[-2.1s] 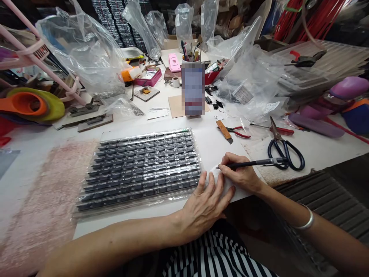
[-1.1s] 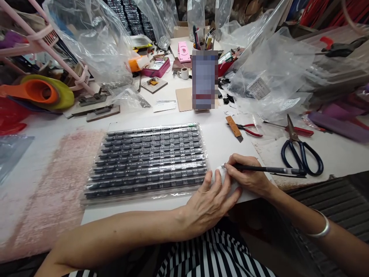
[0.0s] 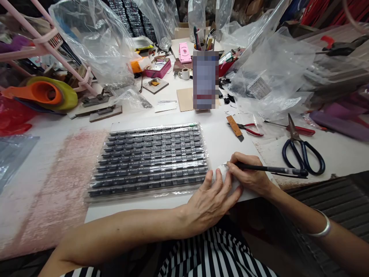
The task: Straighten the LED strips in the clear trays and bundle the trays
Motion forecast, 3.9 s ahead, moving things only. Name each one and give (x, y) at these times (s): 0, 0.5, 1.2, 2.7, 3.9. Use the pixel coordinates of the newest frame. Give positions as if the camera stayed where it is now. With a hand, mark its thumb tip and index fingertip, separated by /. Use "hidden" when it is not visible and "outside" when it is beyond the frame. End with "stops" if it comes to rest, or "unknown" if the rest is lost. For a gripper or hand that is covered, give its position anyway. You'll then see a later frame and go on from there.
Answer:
left hand: (230, 205)/(241, 186) (230, 205)/(242, 186) (230, 209)/(241, 186) (230, 208)/(242, 186) (225, 211)/(244, 186)

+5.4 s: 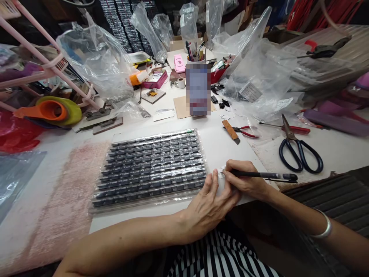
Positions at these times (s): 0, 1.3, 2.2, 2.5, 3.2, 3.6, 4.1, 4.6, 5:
black pen: (259, 175) (261, 175) (263, 175) (263, 175) (264, 174) (265, 157) (268, 173) (268, 174) (270, 171)
right hand: (226, 172)/(233, 180) (227, 171)/(234, 179) (228, 170)/(235, 178) (228, 170)/(236, 179) (229, 171)/(236, 180) (232, 165)/(237, 169) (234, 170)/(240, 177) stops

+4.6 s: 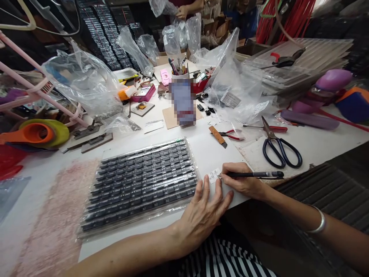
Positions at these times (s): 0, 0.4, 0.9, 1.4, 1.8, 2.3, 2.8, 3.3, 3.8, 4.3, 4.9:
left hand: (221, 219)/(232, 192) (221, 218)/(232, 193) (221, 217)/(232, 192) (221, 217)/(232, 193) (221, 219)/(232, 193) (220, 218)/(232, 193) (221, 217)/(232, 193) (221, 217)/(233, 194) (219, 222)/(242, 208) stops
right hand: (222, 174)/(230, 181) (223, 173)/(230, 179) (223, 174)/(231, 180) (224, 172)/(231, 179) (224, 172)/(231, 179) (225, 171)/(231, 178) (222, 172)/(229, 179) (224, 172)/(229, 179) (224, 175)/(229, 181) (220, 180)/(227, 186) (219, 181)/(225, 188)

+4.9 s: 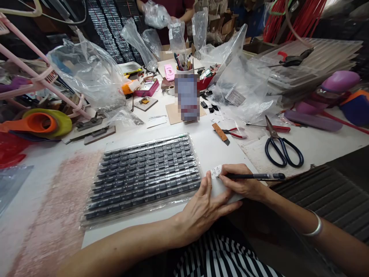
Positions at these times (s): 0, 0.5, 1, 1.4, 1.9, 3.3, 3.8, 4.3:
black pen: (251, 176) (252, 176) (255, 172) (253, 175) (256, 173) (232, 136) stops
left hand: (219, 209)/(243, 202) (219, 209)/(242, 202) (217, 211)/(242, 202) (219, 210)/(243, 202) (219, 210)/(242, 202) (220, 219)/(244, 206) stops
right hand: (221, 176)/(227, 183) (222, 174)/(230, 182) (224, 173)/(231, 180) (223, 174)/(230, 182) (225, 172)/(232, 180) (216, 168)/(217, 171) (217, 169)/(217, 173) (214, 169)/(212, 166)

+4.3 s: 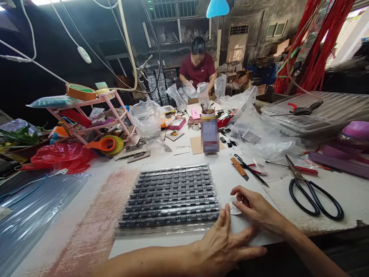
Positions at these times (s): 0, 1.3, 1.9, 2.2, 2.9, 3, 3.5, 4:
small white paper label: (235, 208) (219, 191) (220, 191) (230, 177) (213, 195) stops
clear tray of black LED strips: (171, 198) (179, 197) (180, 196) (184, 195) (180, 197) (179, 196) (180, 193) (182, 194)
clear ribbed cover tray: (171, 196) (179, 195) (180, 194) (184, 192) (178, 181) (177, 181) (184, 188) (182, 192)
left hand: (243, 262)/(267, 249) (145, 223)/(140, 204) (150, 228)/(142, 203) (154, 233)/(144, 202) (144, 231)/(135, 202) (145, 231)/(136, 202) (151, 232)/(141, 202) (144, 197)/(140, 188)
right hand: (234, 200)/(232, 198) (222, 189)/(224, 194) (223, 187)/(226, 193) (236, 177)/(237, 181) (213, 191)/(213, 193) (214, 190)/(213, 192) (222, 181)/(219, 182) (218, 181)/(212, 172)

